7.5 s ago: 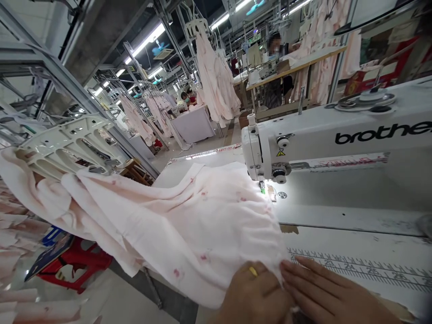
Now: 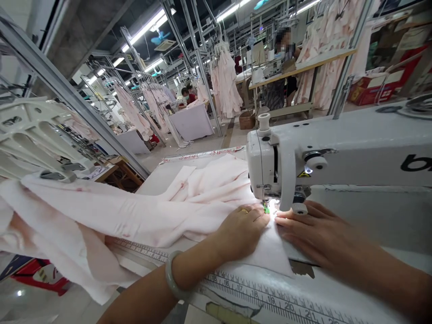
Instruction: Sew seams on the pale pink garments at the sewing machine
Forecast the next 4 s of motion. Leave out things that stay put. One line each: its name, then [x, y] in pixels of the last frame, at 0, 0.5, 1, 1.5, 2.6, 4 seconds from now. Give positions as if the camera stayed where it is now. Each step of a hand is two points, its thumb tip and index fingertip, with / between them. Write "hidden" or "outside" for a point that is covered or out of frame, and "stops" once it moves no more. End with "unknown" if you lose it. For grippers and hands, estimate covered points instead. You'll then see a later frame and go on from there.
left hand: [261, 227]/[269, 220] [242, 222]/[252, 223] [262, 241]/[262, 238] [261, 232]/[256, 234] [263, 235]/[261, 236] [261, 232]/[267, 223]
right hand: [287, 233]/[274, 229] [294, 274]/[272, 272] [290, 272]/[274, 273] [289, 266]/[264, 252] [288, 242]/[279, 250] [281, 245]/[262, 224]

